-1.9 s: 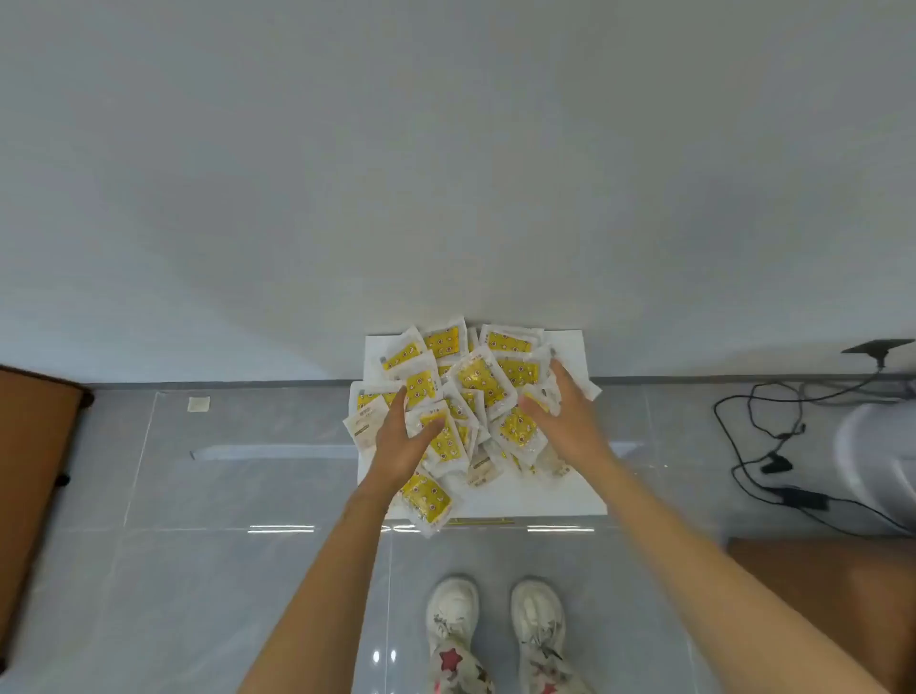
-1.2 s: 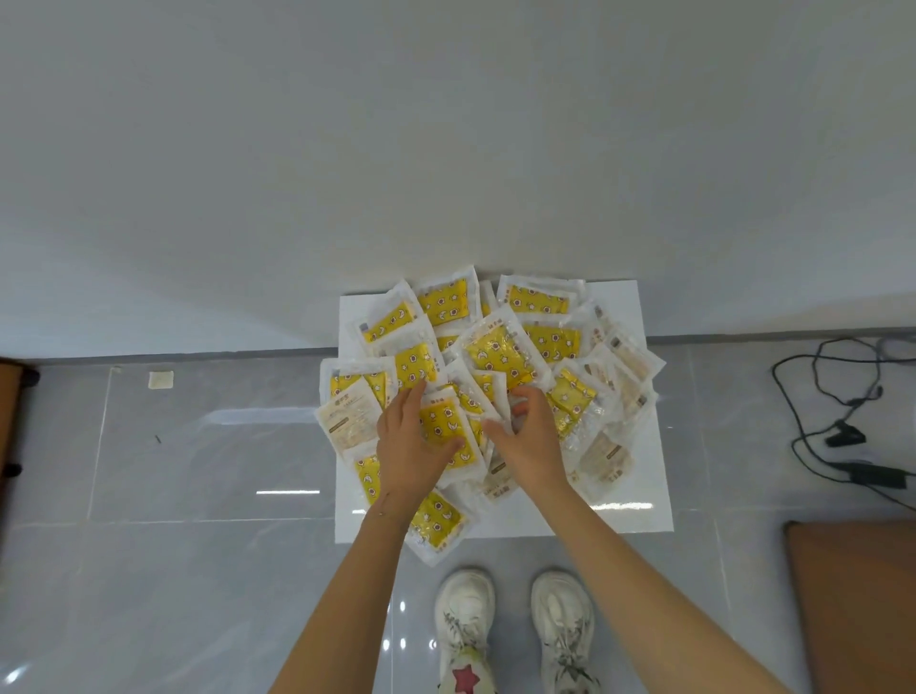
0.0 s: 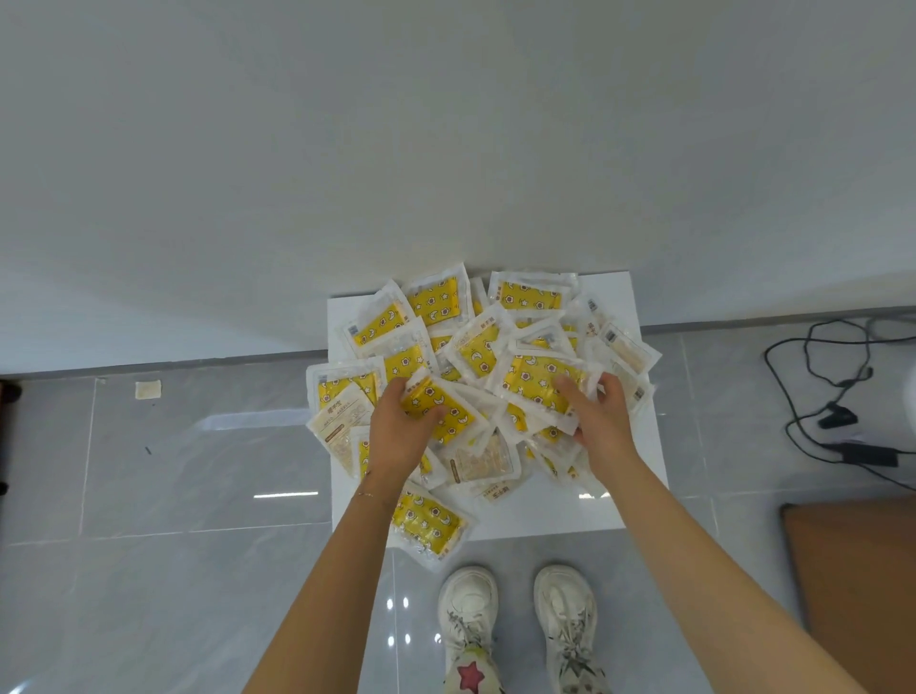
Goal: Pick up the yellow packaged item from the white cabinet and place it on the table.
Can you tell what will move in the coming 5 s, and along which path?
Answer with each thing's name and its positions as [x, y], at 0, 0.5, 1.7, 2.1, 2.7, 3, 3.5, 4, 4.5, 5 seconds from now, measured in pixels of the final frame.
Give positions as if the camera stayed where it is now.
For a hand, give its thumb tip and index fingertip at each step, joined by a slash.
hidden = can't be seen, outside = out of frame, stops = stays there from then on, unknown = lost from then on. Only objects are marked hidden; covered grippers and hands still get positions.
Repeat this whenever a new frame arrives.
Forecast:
small bunch of yellow packets: [441, 411] [428, 403] hidden hidden hidden hidden hidden hidden outside outside
thick bunch of yellow packets: [541, 385] [555, 380] hidden hidden hidden hidden hidden hidden outside outside
left hand: [446, 403]/[408, 373] [421, 399]/[413, 381] unknown

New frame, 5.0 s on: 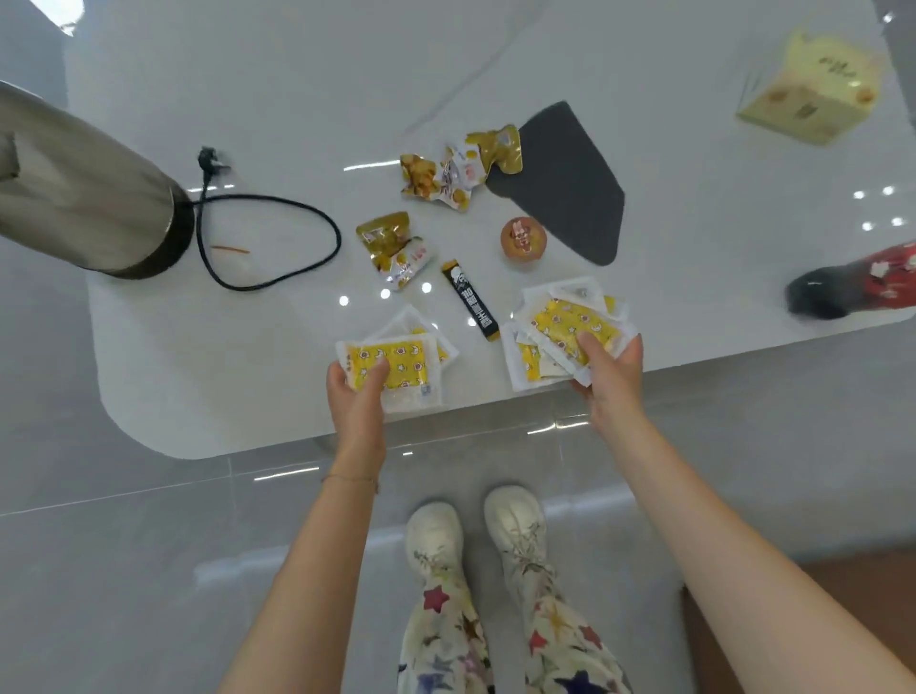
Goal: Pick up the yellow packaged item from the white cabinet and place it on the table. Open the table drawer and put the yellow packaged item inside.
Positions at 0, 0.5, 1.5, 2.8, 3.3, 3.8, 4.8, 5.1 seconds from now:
small bunch of yellow packets: [392, 368] [400, 352] [402, 350] [402, 350] [402, 350] [404, 348] [446, 461] [448, 445]
thick bunch of yellow packets: [567, 332] [555, 338] [555, 338] [555, 338] [555, 338] [550, 336] [580, 451] [542, 440]
left hand: [385, 361]/[369, 360] [383, 366]/[340, 349] [447, 475]/[429, 436] [413, 480]/[388, 436] [387, 378]/[351, 339] [405, 362]/[359, 333] [445, 478]/[421, 449] [447, 457]/[428, 436]
right hand: [578, 335]/[601, 322] [574, 341]/[615, 320] [518, 414]/[531, 379] [529, 558]/[536, 526] [554, 346]/[600, 316] [540, 341]/[614, 305] [583, 463]/[607, 430] [540, 445]/[562, 419]

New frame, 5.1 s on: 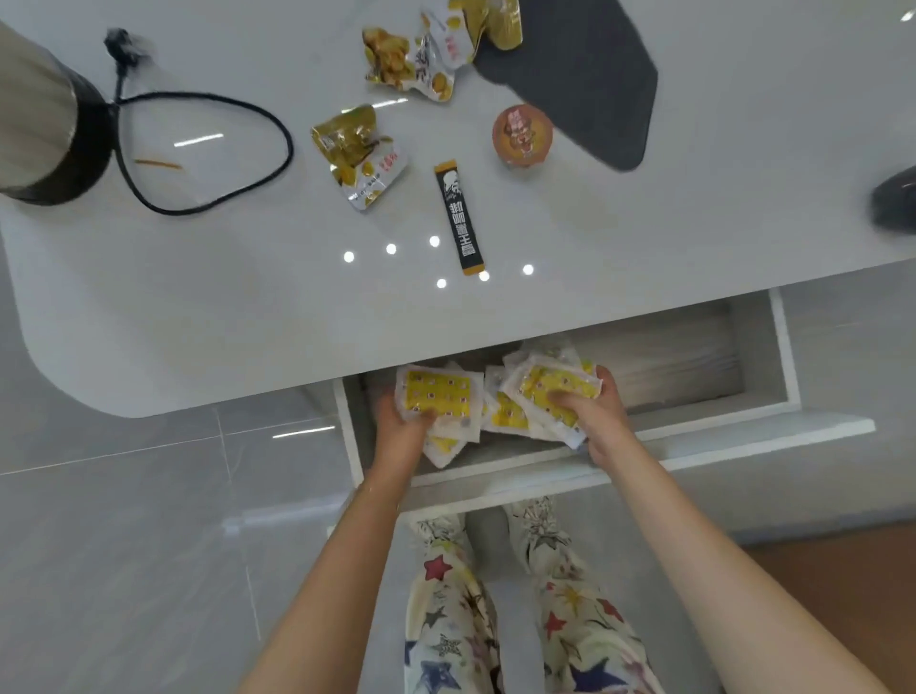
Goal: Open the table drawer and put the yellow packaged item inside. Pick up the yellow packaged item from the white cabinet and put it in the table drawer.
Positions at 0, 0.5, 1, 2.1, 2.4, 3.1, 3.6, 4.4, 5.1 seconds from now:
small bunch of yellow packets: [439, 401] [426, 387] stops
thick bunch of yellow packets: [548, 393] [507, 384] stops
left hand: [435, 413]/[413, 389] [423, 414]/[399, 381] [294, 561]/[184, 395] unknown
right hand: [546, 399]/[572, 368] [513, 403]/[551, 360] [487, 548]/[453, 334] unknown

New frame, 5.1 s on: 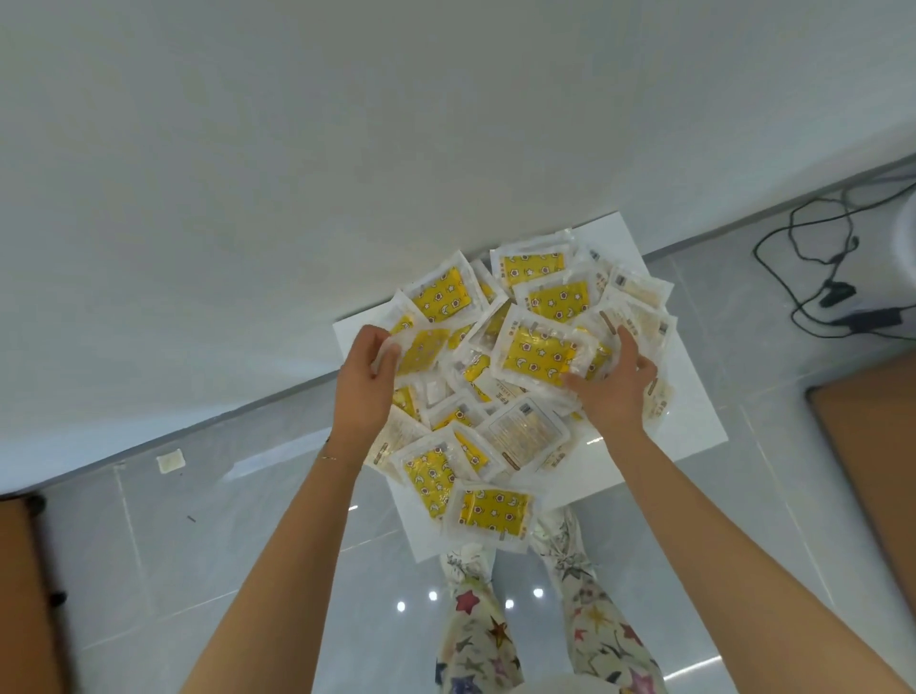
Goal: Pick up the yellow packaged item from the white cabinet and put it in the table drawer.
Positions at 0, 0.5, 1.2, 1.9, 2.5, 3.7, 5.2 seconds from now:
fanned bunch of yellow packets: [418, 352] [377, 421] [353, 394] [308, 404] [151, 634] hidden outside
stack of yellow packets: [545, 352] [547, 355] [569, 340] [571, 353] [500, 518] hidden outside
left hand: [394, 341]/[394, 351] [366, 420]/[351, 415] [344, 394]/[332, 381] [291, 409]/[267, 394] [140, 654]/[73, 628] unknown
right hand: [562, 375]/[618, 329] [566, 378]/[595, 353] [598, 353]/[614, 330] [612, 363]/[626, 327] [576, 459]/[591, 320] unknown

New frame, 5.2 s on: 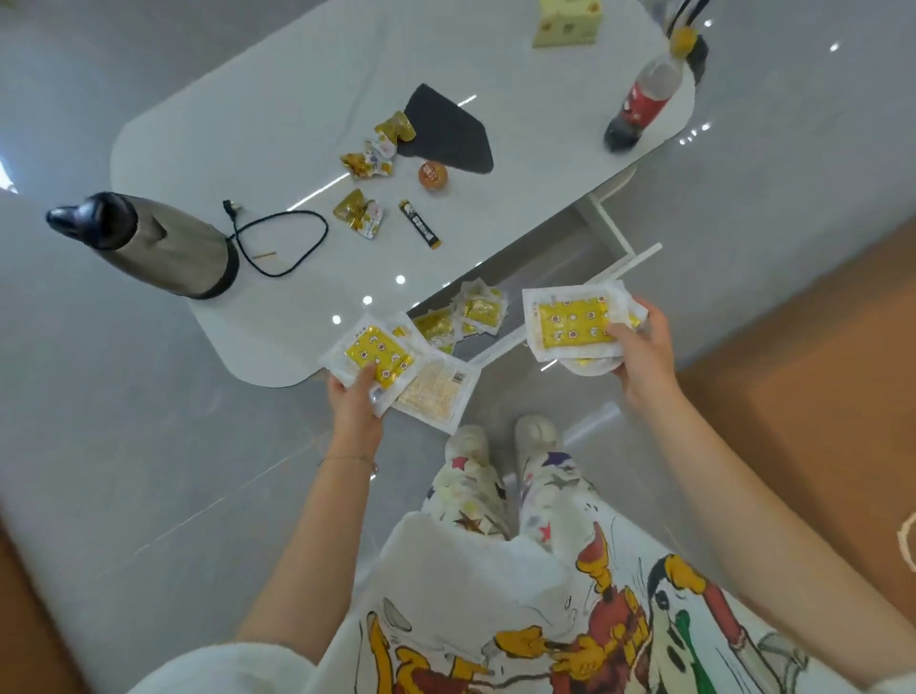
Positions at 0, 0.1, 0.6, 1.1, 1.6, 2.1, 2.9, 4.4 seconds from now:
fanned bunch of yellow packets: [389, 363] [404, 358] [443, 325] [445, 316] [442, 317] [442, 317] hidden hidden
stack of yellow packets: [578, 323] [557, 315] [512, 274] [505, 273] [485, 271] [485, 271] hidden hidden
left hand: [379, 367]/[365, 356] [393, 361]/[380, 353] [437, 328]/[428, 326] [443, 316]/[425, 320] [445, 302]/[424, 284] [405, 342]/[365, 326] outside outside
right hand: [607, 327]/[625, 298] [583, 319]/[598, 293] [528, 280]/[538, 264] [520, 278]/[539, 259] [513, 280]/[510, 254] [469, 305]/[437, 258] outside outside

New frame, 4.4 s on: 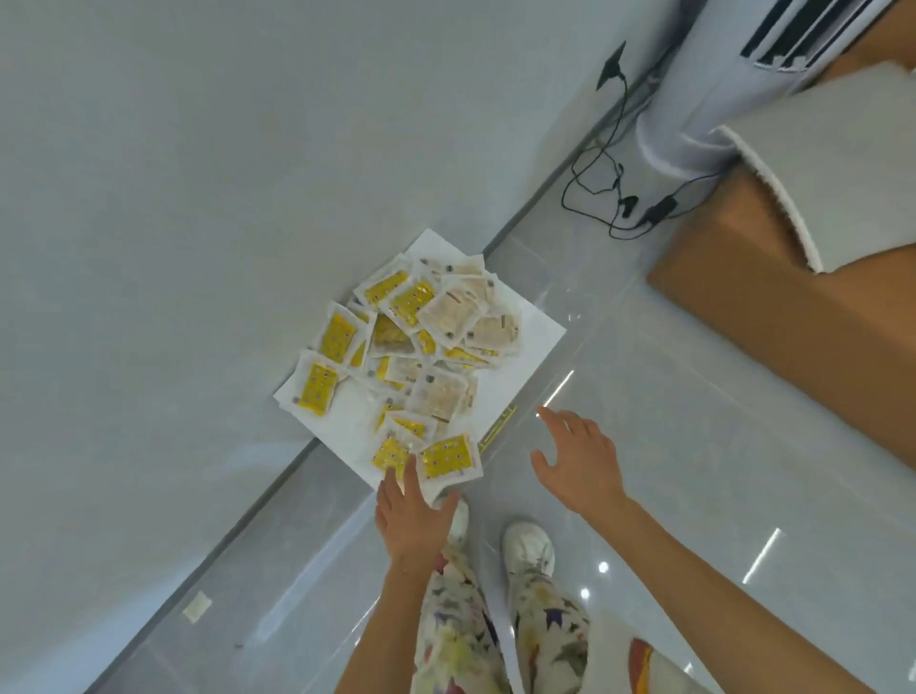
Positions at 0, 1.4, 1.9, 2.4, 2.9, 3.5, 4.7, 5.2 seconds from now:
bunch of yellow-faced packets: [444, 456] [392, 459] [381, 464] [366, 456] [370, 436] [331, 428] outside outside
bunch of pale-backed yellow packets: [461, 318] [483, 343] [485, 346] [507, 355] [513, 345] [467, 369] outside outside
left hand: [455, 487]/[408, 455] [388, 465]/[372, 458] [379, 470]/[370, 454] [365, 464]/[356, 445] [369, 441]/[356, 424] [327, 434]/[305, 417] outside outside
right hand: [536, 444]/[544, 401] [489, 349]/[524, 319] [467, 351]/[523, 326] [493, 365]/[506, 354] [500, 354]/[513, 341] [466, 379]/[474, 351] outside outside

